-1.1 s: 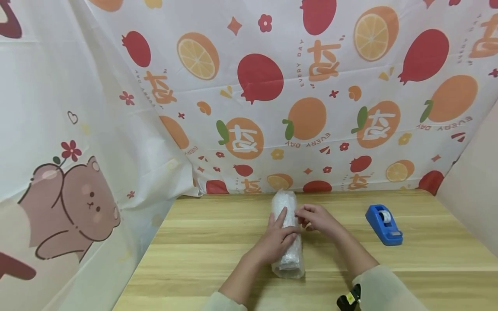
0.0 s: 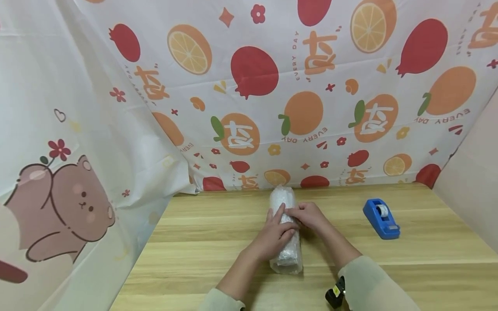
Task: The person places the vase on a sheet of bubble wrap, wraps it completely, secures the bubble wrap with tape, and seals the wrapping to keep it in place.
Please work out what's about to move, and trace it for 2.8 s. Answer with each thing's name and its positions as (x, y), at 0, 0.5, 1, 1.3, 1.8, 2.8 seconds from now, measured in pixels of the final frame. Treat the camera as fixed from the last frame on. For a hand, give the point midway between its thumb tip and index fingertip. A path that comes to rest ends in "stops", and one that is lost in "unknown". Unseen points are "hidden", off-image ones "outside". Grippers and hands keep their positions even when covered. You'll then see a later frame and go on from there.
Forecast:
left hand: (284, 231) (283, 228) (283, 227) (283, 227) (282, 226) (276, 222)

